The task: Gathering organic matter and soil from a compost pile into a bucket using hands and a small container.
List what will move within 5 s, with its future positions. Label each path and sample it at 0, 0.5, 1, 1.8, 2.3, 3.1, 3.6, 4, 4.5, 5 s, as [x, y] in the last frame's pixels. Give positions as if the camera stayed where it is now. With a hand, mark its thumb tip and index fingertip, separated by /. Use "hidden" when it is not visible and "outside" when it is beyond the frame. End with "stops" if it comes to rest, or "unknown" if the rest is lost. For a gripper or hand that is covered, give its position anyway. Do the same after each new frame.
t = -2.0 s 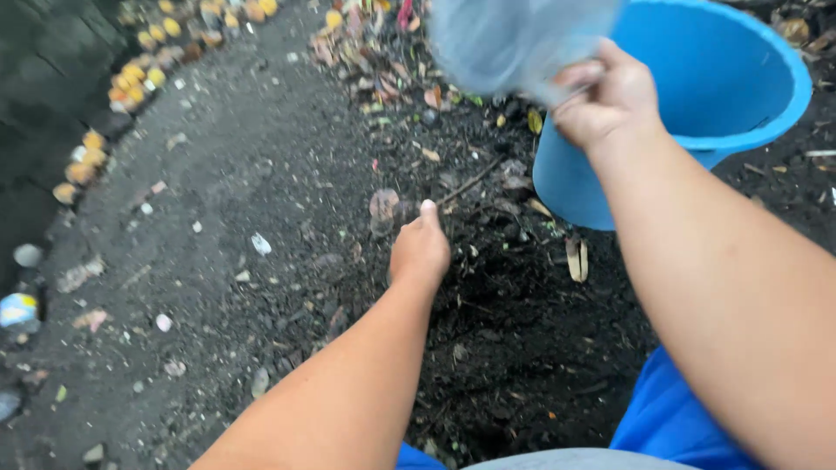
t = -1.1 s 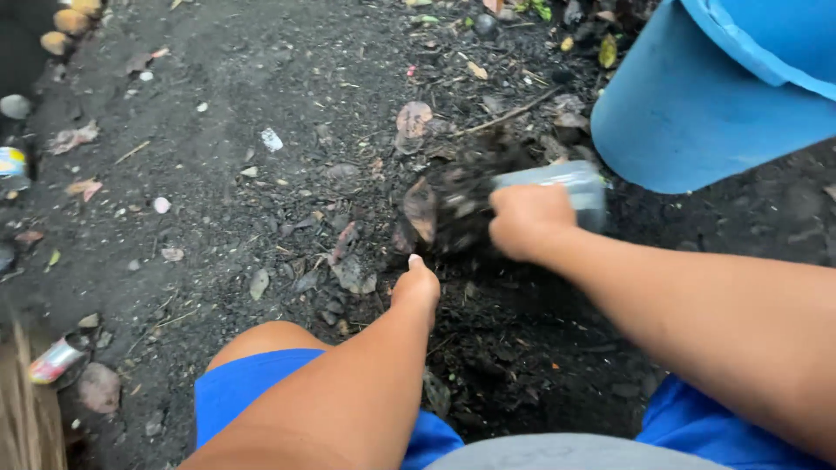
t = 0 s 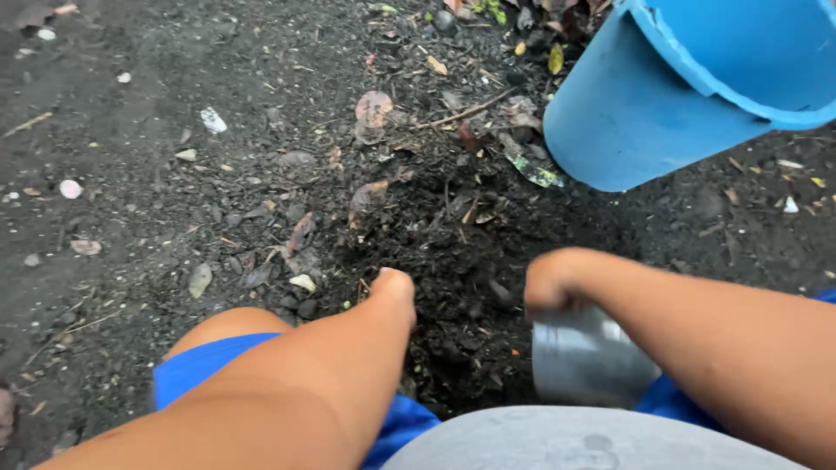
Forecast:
translucent gray plastic scoop with handle: [588, 356] [493, 291] [625, 243] [500, 269] [473, 229] [545, 83] outside outside [534, 212] [551, 223]
left hand: [384, 268]/[389, 292] [391, 252]/[395, 278] [387, 248]/[381, 273] [435, 231]/[434, 244] [396, 145]/[414, 155] [461, 45]/[472, 89] [463, 36]/[465, 79] [429, 83]/[429, 127] [386, 210]/[397, 248] [401, 271]/[407, 301]
right hand: [533, 316]/[552, 312] [480, 233]/[495, 243] [565, 260]/[568, 255] [466, 264]/[469, 265] [511, 206]/[527, 215] [623, 49]/[644, 75] outside outside [524, 171]/[539, 155] [510, 253]/[508, 249]

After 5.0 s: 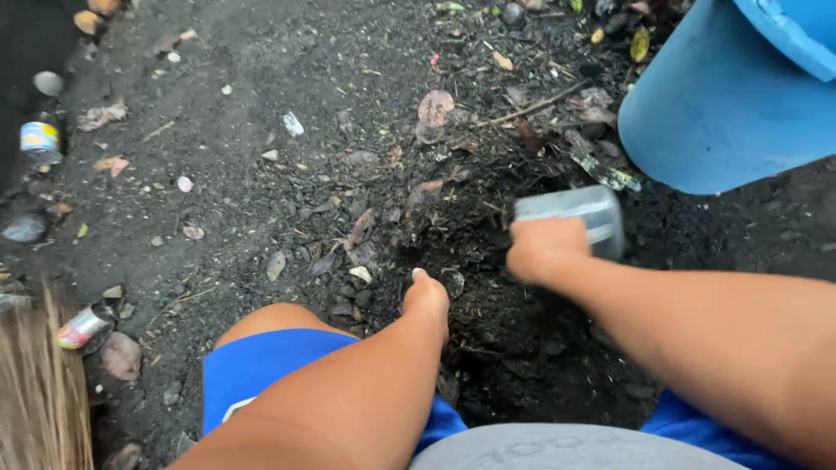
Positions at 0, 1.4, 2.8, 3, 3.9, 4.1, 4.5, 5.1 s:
translucent gray plastic scoop with handle: [572, 222] [465, 282] hidden hidden [510, 183] [488, 157] [502, 174] [667, 217]
left hand: [416, 271]/[424, 299] [424, 147]/[445, 175] [412, 150]/[415, 173] [401, 167]/[410, 193] [366, 205]/[387, 234] [346, 206]/[375, 226] [351, 224]/[376, 243] [378, 209]/[352, 238]
right hand: [527, 254]/[526, 249] [467, 242]/[471, 246] unknown

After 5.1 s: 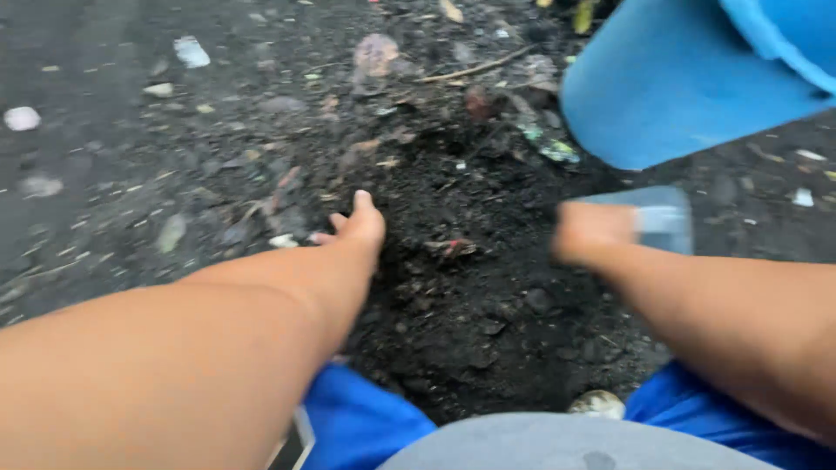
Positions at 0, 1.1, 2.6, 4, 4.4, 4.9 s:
translucent gray plastic scoop with handle: [643, 225] [652, 322] [473, 326] [545, 0] outside outside
left hand: [352, 197]/[320, 227] [401, 270]/[423, 300] [409, 214]/[398, 227] outside outside [388, 84]/[369, 90]
right hand: [562, 240]/[569, 237] [561, 282]/[569, 282] [473, 259]/[474, 269] outside outside outside

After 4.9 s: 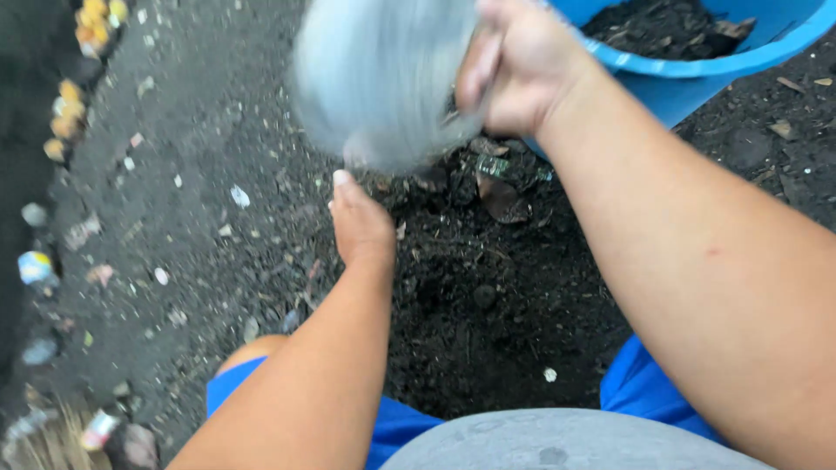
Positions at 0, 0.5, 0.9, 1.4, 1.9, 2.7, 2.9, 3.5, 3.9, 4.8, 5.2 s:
translucent gray plastic scoop with handle: [385, 78] [638, 210] [604, 202] [602, 214] [520, 210] [628, 256] [625, 257] [520, 247] [473, 263] [444, 239] [412, 169]
left hand: [343, 177]/[341, 178] [364, 268]/[385, 298] [354, 263]/[381, 288] [387, 254]/[408, 277] [392, 253]/[410, 278] [399, 252]/[416, 275] [397, 246]/[396, 270] [355, 307]/[359, 335] [386, 264]/[396, 274] [385, 220]/[384, 224] [347, 179]/[379, 188]
right hand: [486, 0]/[500, 30] [588, 196]/[597, 202] [543, 235]/[545, 222] [544, 250]/[548, 243] [489, 261]/[487, 248] [578, 301]/[587, 304] [566, 288]/[579, 304] [474, 282]/[491, 283] [435, 307]/[452, 308] [459, 208]/[462, 227] [437, 111]/[454, 121]

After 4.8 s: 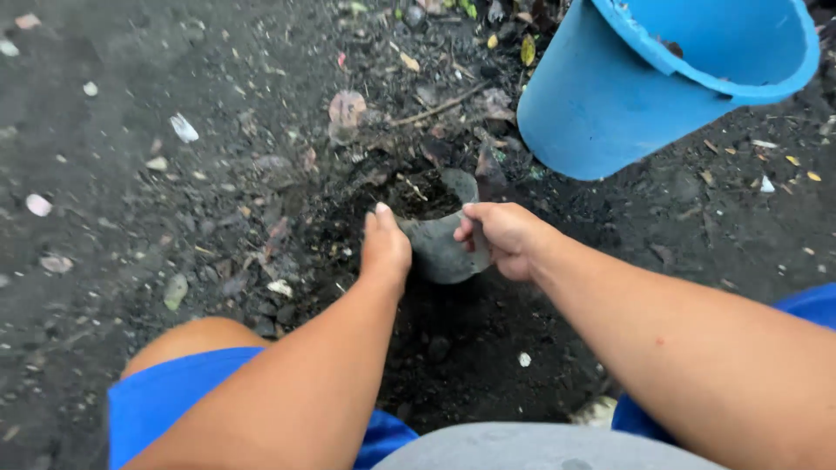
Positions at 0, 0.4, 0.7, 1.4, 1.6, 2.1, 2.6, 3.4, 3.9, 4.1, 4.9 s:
translucent gray plastic scoop with handle: [441, 235] [435, 157] outside [404, 33] [423, 208] [571, 207] [535, 230] [550, 241] [559, 259] [550, 259] [546, 289]
left hand: [383, 204]/[375, 209] [364, 151]/[385, 170] [347, 169]/[360, 203] [339, 195]/[352, 227] [333, 218]/[336, 252] [374, 236]/[369, 262] [354, 214]/[324, 233] [401, 221]/[394, 237] [393, 233]/[394, 249] [394, 228]/[388, 246] [399, 192]/[381, 192]
right hand: [466, 207]/[468, 226] [481, 104]/[496, 117] outside [475, 6]/[477, 40] [404, 153]/[412, 168] [515, 231]/[515, 229] [480, 260]/[484, 259] [499, 257]/[510, 263] [498, 269]/[512, 272] [490, 274]/[505, 279] [489, 291]/[499, 301]

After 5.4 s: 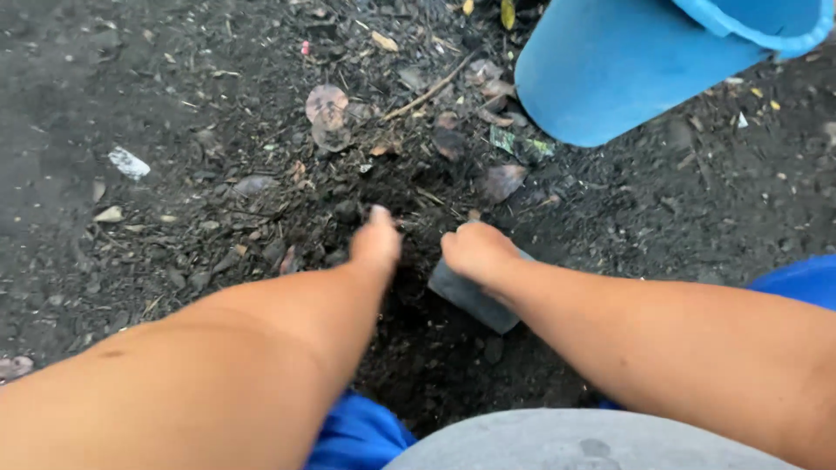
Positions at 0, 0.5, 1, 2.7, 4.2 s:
translucent gray plastic scoop with handle: [478, 290] [478, 296] [474, 282] hidden [427, 220]
left hand: [377, 208]/[382, 233] [389, 213]/[389, 227] [439, 205]/[438, 214] [300, 214]/[312, 244] [411, 169]/[411, 177]
right hand: [447, 245]/[456, 255] [444, 244]/[454, 257] [459, 227]/[459, 245] outside [436, 190]/[431, 201]

